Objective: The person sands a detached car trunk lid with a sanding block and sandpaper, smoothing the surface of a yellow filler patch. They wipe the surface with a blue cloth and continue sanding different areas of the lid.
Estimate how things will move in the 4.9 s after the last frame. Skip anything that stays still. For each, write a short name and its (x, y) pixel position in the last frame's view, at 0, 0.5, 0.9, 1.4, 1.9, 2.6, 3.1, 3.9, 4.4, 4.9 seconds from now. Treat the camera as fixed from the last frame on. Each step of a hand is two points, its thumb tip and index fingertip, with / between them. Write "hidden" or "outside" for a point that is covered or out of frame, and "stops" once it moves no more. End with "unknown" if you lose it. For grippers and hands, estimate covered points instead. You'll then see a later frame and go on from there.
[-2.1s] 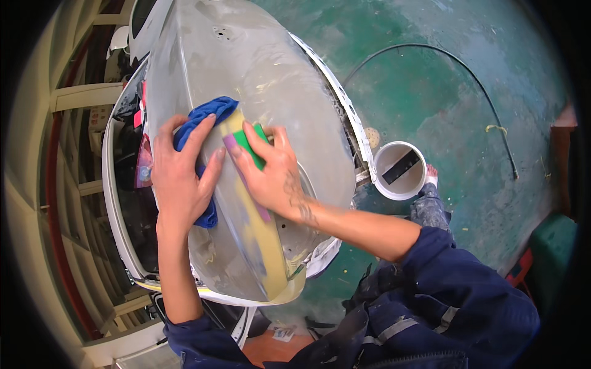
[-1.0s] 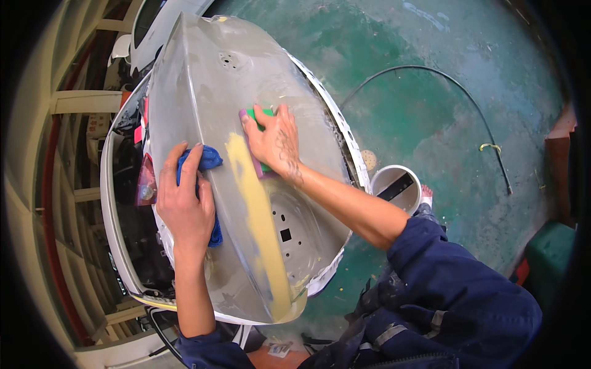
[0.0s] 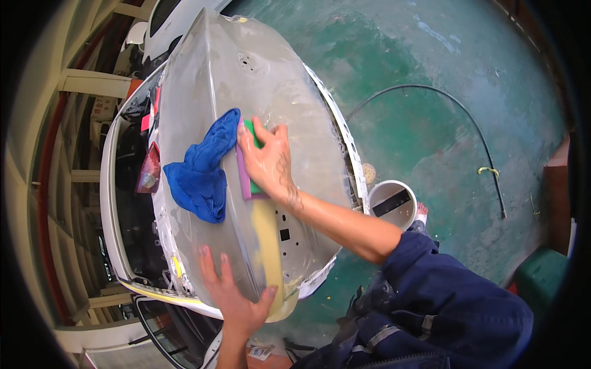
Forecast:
green sanding block with purple sandpaper: (252, 159) (253, 154) (258, 129) (263, 163) (256, 152) (261, 137) (246, 177) (232, 125) (246, 145) (260, 197)
blue cloth: (200, 173) (200, 173) (200, 173) (200, 173) (200, 173) (213, 159) (188, 198) stops
left hand: (271, 286)/(222, 253) (263, 295)/(259, 288) (260, 298)/(261, 291) (260, 298)/(259, 290) (267, 244)/(253, 193) (213, 139)/(205, 139) (278, 289)/(232, 259) (299, 305)/(265, 292) (300, 304)/(262, 290) (291, 301)/(255, 295)
right hand: (240, 133)/(255, 120) (242, 125)/(255, 117) (250, 100)/(264, 97) (252, 143)/(264, 128) (244, 134)/(255, 120) (249, 120)/(262, 107) (231, 160)/(244, 137) (220, 97)/(236, 97) (234, 126)/(251, 108) (244, 188)/(250, 160)

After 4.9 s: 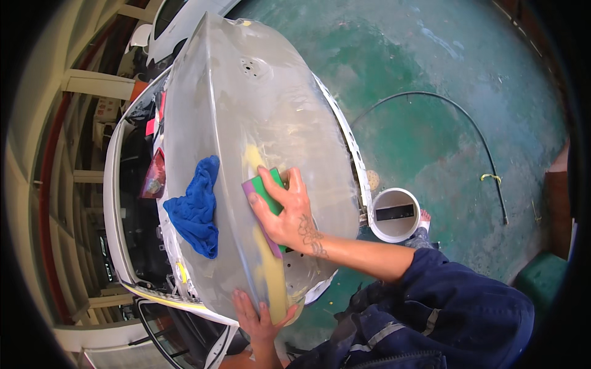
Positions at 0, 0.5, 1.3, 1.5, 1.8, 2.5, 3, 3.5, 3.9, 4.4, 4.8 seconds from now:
green sanding block with purple sandpaper: (268, 208) (239, 118) (244, 120) (250, 131) (292, 189) (287, 180) (287, 153) (301, 193) (289, 174) (391, 178) (471, 247)
blue cloth: (196, 210) (196, 210) (196, 210) (196, 210) (196, 210) (196, 210) (196, 210) (196, 210) (196, 210) (200, 196) (219, 181)
left hand: (295, 306)/(261, 301) (288, 306)/(259, 300) (286, 311)/(255, 304) (286, 311)/(255, 304) (287, 309)/(256, 302) (289, 308)/(259, 302) (289, 306)/(258, 298) (288, 309)/(259, 302) (291, 308)/(261, 302) (216, 206)/(197, 193) (269, 199)/(266, 193)
right hand: (252, 199)/(259, 171) (226, 106)/(235, 84) (230, 112)/(242, 89) (241, 113)/(249, 92) (275, 176)/(285, 155) (273, 163)/(282, 147) (275, 136)/(286, 119) (284, 172)/(293, 155) (272, 151)/(283, 135) (383, 160)/(390, 152) (471, 230)/(478, 229)

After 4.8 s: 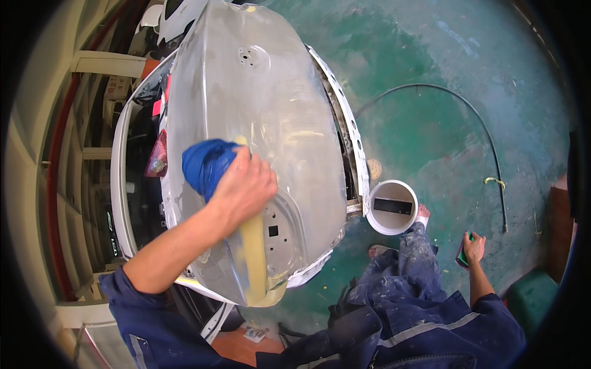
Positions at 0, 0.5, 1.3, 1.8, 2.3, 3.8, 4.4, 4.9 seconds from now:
green sanding block with purple sandpaper: (464, 250) (457, 266) (346, 267) (285, 281) (289, 281) (306, 282) (311, 274) (304, 276)
blue cloth: (209, 167) (240, 166) (198, 270) (201, 267) (206, 274) (209, 260) (201, 247) (195, 252)
left hand: (256, 185)/(254, 179) (274, 201)/(269, 195) (197, 274)/(185, 267) (224, 275)/(208, 260) (246, 288)/(242, 295) (236, 265)/(227, 260) (220, 254)/(181, 234) (240, 309)/(226, 300)
right hand: (466, 233)/(474, 233) (458, 248)/(465, 249) (343, 259)/(348, 232) (276, 289)/(283, 267) (277, 273)/(285, 260) (282, 260)/(299, 257) (282, 259)/(299, 254) (282, 265)/(295, 259)

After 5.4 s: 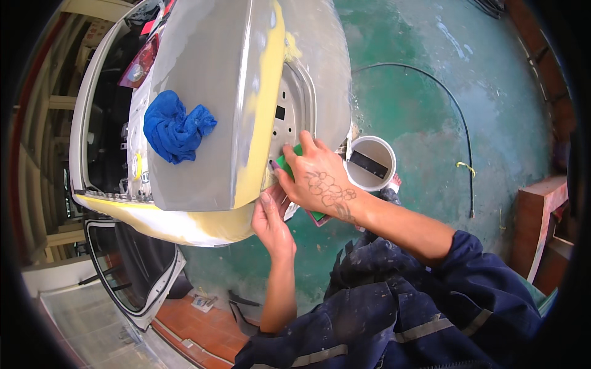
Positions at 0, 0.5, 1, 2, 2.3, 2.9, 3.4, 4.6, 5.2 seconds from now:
green sanding block with purple sandpaper: (300, 180) (356, 205) (298, 192) (284, 194) (314, 198) (301, 179) (305, 170) (334, 165) (306, 213)
gray car trunk lid with yellow filler: (251, 97) (256, 111) (258, 116) (258, 106) (263, 106) (258, 110) (255, 109) (255, 110) (261, 110)
left hand: (262, 195)/(274, 181) (274, 186)/(278, 192) (244, 228)/(246, 204) (222, 223)/(235, 198) (241, 216)/(260, 201) (255, 211)/(262, 216) (258, 207)/(266, 200) (264, 203)/(266, 188) (291, 210)/(299, 192)
right hand: (281, 179)/(292, 163) (339, 204)/(331, 169) (288, 214)/(304, 164) (271, 197)/(302, 165) (300, 202)/(326, 171) (289, 180)/(310, 174) (291, 175)/(311, 165) (330, 183)/(323, 131) (303, 206)/(304, 184)

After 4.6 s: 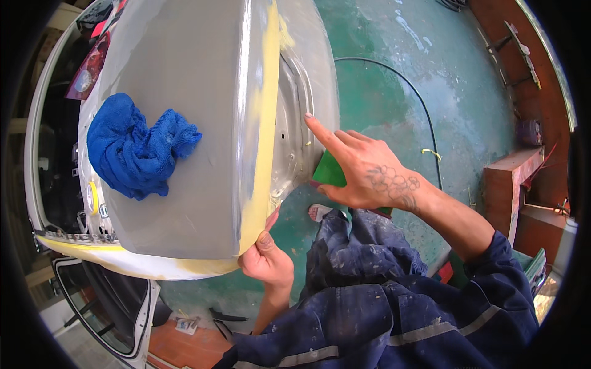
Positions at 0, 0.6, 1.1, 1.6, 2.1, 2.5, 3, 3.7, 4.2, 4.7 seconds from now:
green sanding block with purple sandpaper: (332, 173) (309, 233) (294, 242) (292, 246) (245, 286) hidden hidden hidden hidden hidden
left hand: (258, 230)/(253, 210) (290, 232)/(288, 207) (273, 242)/(264, 223) (267, 247)/(257, 228) (255, 259)/(245, 250) (270, 267)/(252, 255) unknown
right hand: (328, 194)/(316, 135) (309, 228)/(302, 200) (280, 195)/(291, 198) (278, 194)/(290, 197) (276, 211)/(276, 196) (275, 200)/(278, 189) (285, 211)/(285, 201) (282, 183)/(280, 177) (299, 184)/(305, 175) (286, 162)/(285, 164)

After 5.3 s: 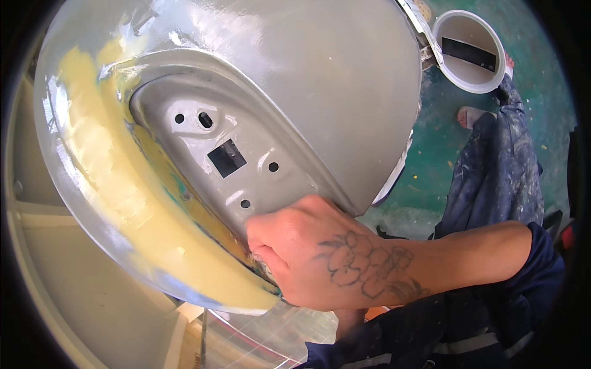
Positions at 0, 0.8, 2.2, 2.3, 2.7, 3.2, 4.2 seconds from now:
green sanding block with purple sandpaper: hidden hidden (258, 316) (285, 317) (286, 317) (330, 315) (206, 248)
gray car trunk lid with yellow filler: (214, 134) (214, 134) (209, 92) (215, 76) (216, 87) (221, 83) (220, 94)
right hand: (270, 252)/(270, 254) (326, 301)/(297, 277) (264, 354)/(277, 288) (274, 354)/(288, 290) (279, 348)/(289, 290) (322, 340)/(330, 292) (254, 293)/(194, 261)

